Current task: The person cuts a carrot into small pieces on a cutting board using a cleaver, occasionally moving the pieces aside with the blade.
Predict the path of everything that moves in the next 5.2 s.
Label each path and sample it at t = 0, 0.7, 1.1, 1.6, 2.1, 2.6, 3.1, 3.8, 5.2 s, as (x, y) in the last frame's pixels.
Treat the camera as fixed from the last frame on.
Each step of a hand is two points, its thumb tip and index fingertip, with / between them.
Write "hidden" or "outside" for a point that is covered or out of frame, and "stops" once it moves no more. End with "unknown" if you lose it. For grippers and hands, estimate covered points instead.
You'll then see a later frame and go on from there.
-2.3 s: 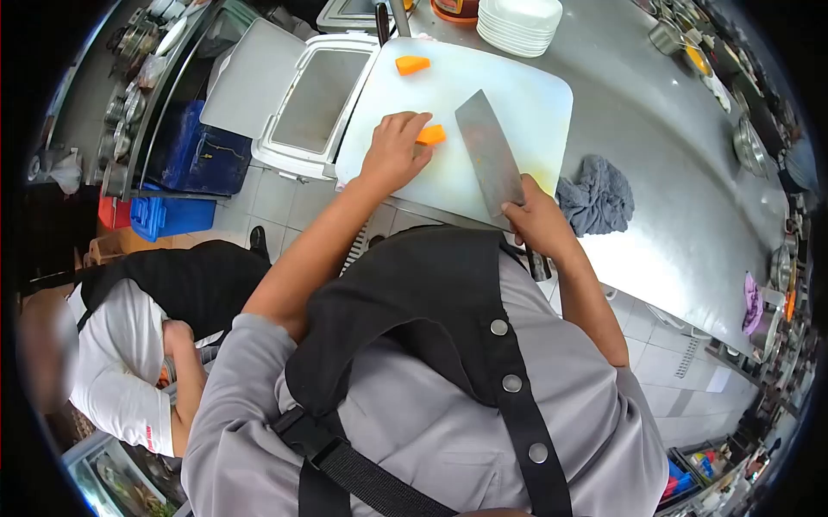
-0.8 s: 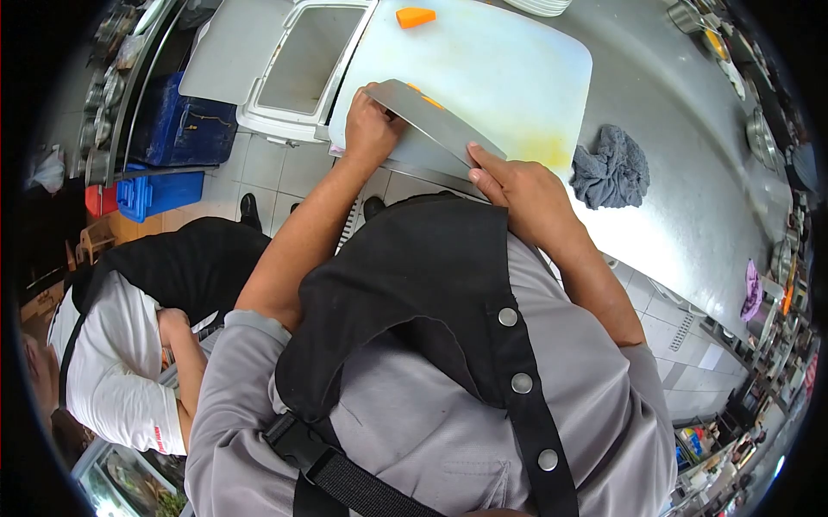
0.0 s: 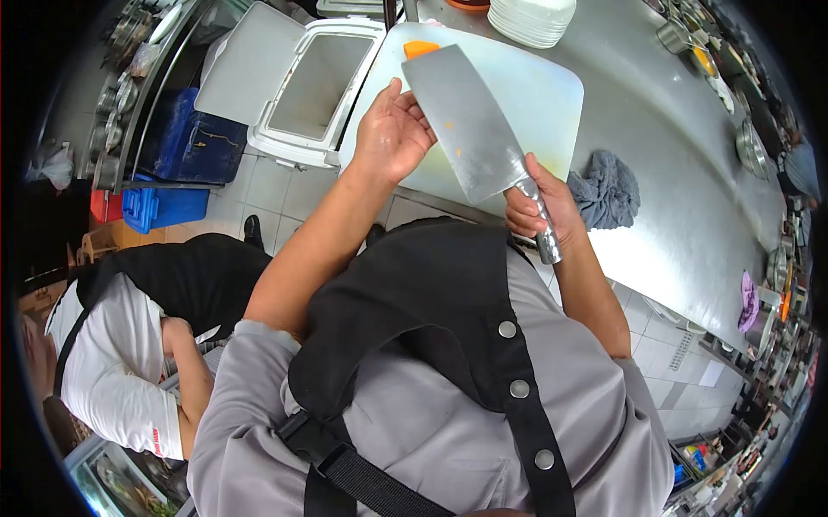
steel cleaver: (466, 125) (512, 151) (443, 139) (436, 149) (436, 147) (436, 147) (435, 140) (446, 132) (491, 135)
left hand: (397, 83)/(427, 84) (295, 58)/(285, 66) (410, 138)/(403, 125) (409, 141)/(407, 124) (412, 140)/(406, 128) (412, 142)/(406, 130) (411, 141)/(406, 131) (413, 137)/(408, 121) (407, 128)/(402, 115)
right hand: (533, 150)/(541, 208) (546, 182)/(532, 201) (491, 194)/(486, 176) (479, 196)/(478, 176) (477, 195)/(478, 178) (477, 196)/(477, 178) (480, 188)/(477, 173) (486, 157)/(476, 162) (528, 168)/(510, 186)

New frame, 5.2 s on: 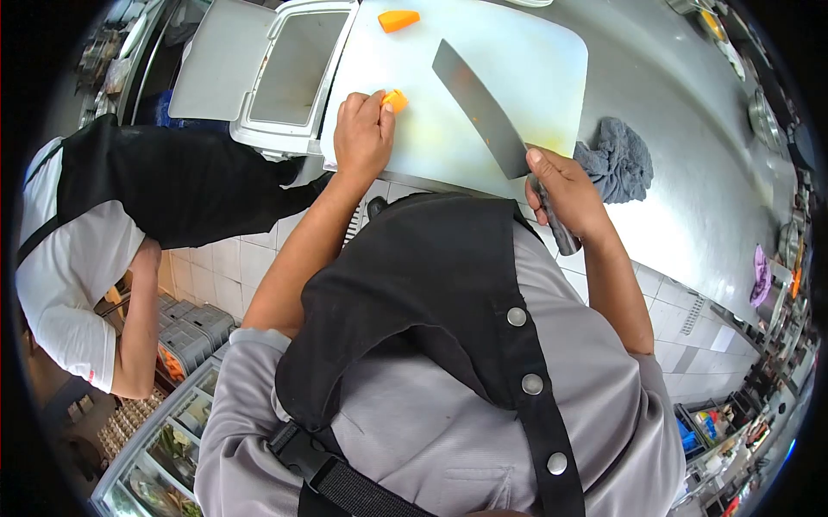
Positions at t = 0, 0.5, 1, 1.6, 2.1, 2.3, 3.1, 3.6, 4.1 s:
steel cleaver: (484, 111) (432, 142) (429, 142) (413, 124) (425, 110) (448, 76) (575, 119) (490, 130) (439, 122)
long carrot piece: (393, 102) (402, 103) (402, 102) (396, 110) (395, 110) (392, 104) (381, 102) (373, 101) (373, 101)
left hand: (390, 108)/(383, 94) (396, 127)/(392, 111) (394, 126)/(391, 113) (397, 126)/(390, 113) (399, 119)/(390, 104) (394, 113)/(382, 97) (440, 85)/(432, 57) (374, 113)/(370, 92) (366, 119)/(372, 87)
right hand: (530, 148)/(510, 166) (479, 197)/(475, 171) (471, 194)/(471, 167) (463, 172)/(461, 154) (467, 135)/(458, 135) (506, 120)/(485, 135) (616, 182)/(598, 215) (533, 172)/(527, 174) (481, 151)/(480, 153)

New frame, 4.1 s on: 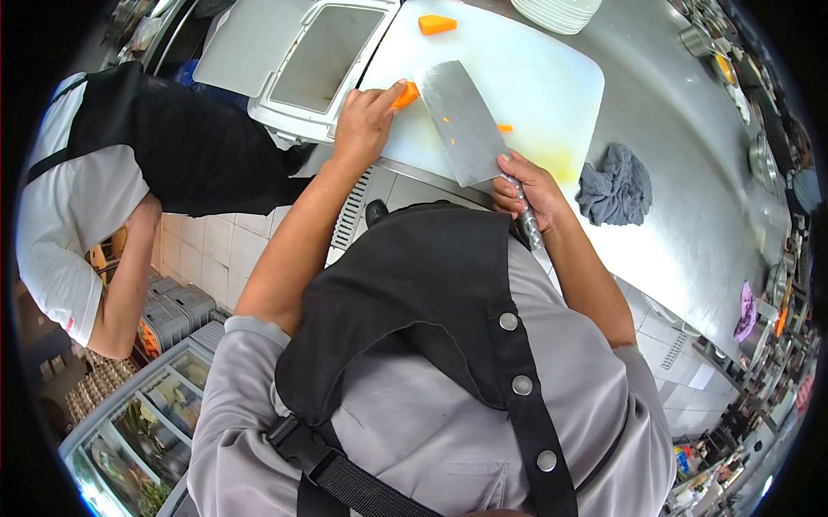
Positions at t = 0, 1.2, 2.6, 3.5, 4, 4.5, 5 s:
steel cleaver: (464, 124) (457, 114) (575, 157) (472, 120) (470, 117) (466, 109) (461, 107)
left hand: (394, 111)/(406, 82) (392, 111)/(411, 84) (425, 121)/(420, 94) (399, 100)/(413, 85) stops
right hand: (500, 155)/(498, 159) (490, 143)/(488, 145) (584, 211)/(573, 201) (508, 155)/(498, 154) (505, 153)/(497, 149) (497, 147)/(486, 146) (492, 144)/(483, 146)

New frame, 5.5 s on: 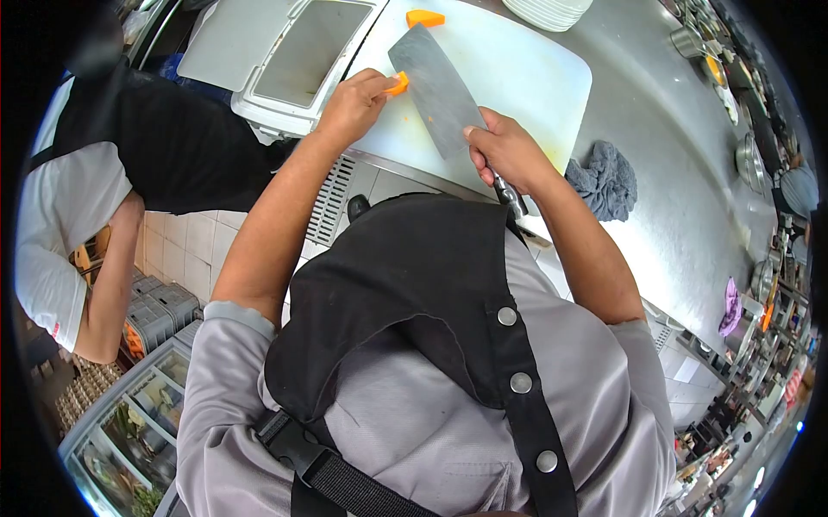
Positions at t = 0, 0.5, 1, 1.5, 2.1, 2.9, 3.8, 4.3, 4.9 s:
steel cleaver: (439, 93) (431, 85) (487, 115) (450, 122) (447, 123) (425, 103) (478, 55) (531, 150) (547, 136)
left hand: (386, 94)/(395, 81) (388, 95)/(391, 80) (385, 96)/(391, 74) (389, 96)/(382, 79) (383, 99)/(378, 86) (382, 101)/(380, 90) (385, 107)/(376, 75) (373, 74)/(371, 66) (440, 124)/(447, 113)
right hand: (466, 132)/(460, 133) (460, 124)/(459, 129) (517, 157)/(521, 158) (489, 157)/(477, 149) (483, 158)/(471, 155) (460, 142)/(455, 145) (510, 109)/(500, 108) (548, 200)/(537, 192) (561, 193)/(553, 177)

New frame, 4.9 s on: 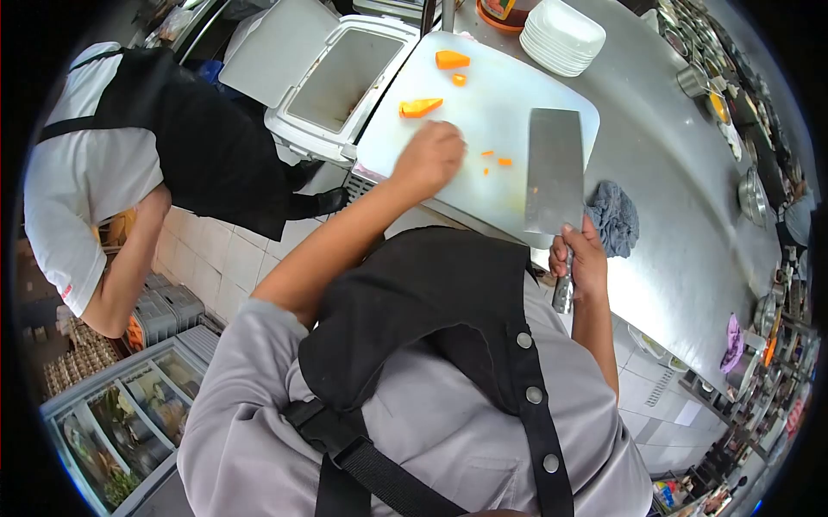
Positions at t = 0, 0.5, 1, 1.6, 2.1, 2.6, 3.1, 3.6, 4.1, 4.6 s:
steel cleaver: (555, 173) (506, 185) (547, 182) (471, 154) (460, 147) (468, 150) (463, 147) (459, 139) (466, 143) (458, 131)
long carrot piece: (419, 107) (421, 107) (423, 122) (417, 124) (415, 127) (416, 124) stops
left hand: (460, 159)/(467, 149) (403, 110)/(399, 96) (407, 132)/(406, 113) (407, 136)/(411, 119) (409, 136)/(416, 120) (407, 136)/(418, 120) (406, 136)/(419, 118) (406, 136)/(421, 117) (407, 137)/(426, 118) (407, 137)/(428, 117)
right hand: (566, 225)/(559, 212) (536, 241)/(527, 235) (557, 223)/(553, 214) (499, 201)/(491, 197) (489, 191)/(485, 190) (501, 194)/(490, 190) (495, 189)/(485, 186) (491, 180)/(484, 183) (496, 181)/(484, 179) (488, 175)/(483, 175)

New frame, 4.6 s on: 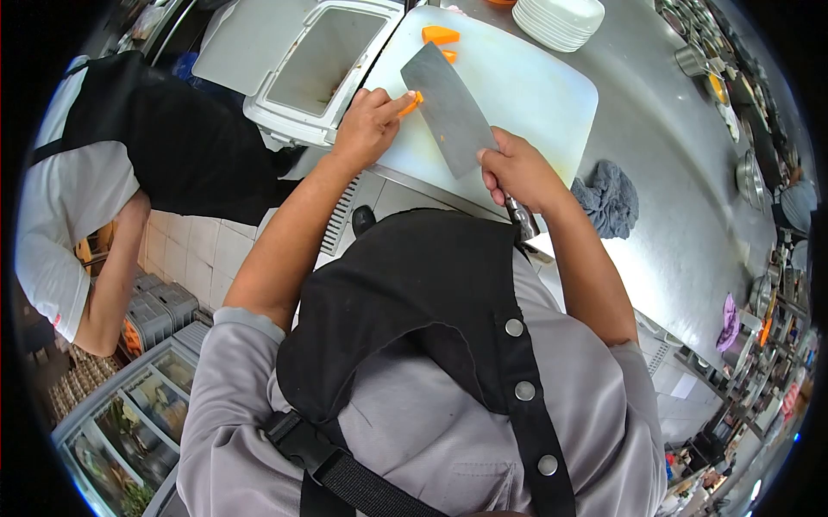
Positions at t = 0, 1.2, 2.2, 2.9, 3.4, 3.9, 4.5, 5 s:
steel cleaver: (449, 111) (454, 106) (486, 119) (462, 117) (467, 131) (472, 112) (542, 147) (547, 161)
left hand: (394, 119)/(416, 97) (392, 116)/(425, 95) (394, 113)/(402, 87) (395, 115)/(409, 93) (393, 115)/(406, 95) (392, 114)/(408, 91) (424, 93)/(418, 90) (451, 71)/(449, 59)
right hand: (483, 159)/(477, 158) (486, 150)/(481, 155) (516, 165)/(506, 158) (496, 163)/(487, 163) (498, 182)/(489, 181) (502, 163)/(498, 169) (551, 193)/(548, 189) (559, 215)/(551, 209)

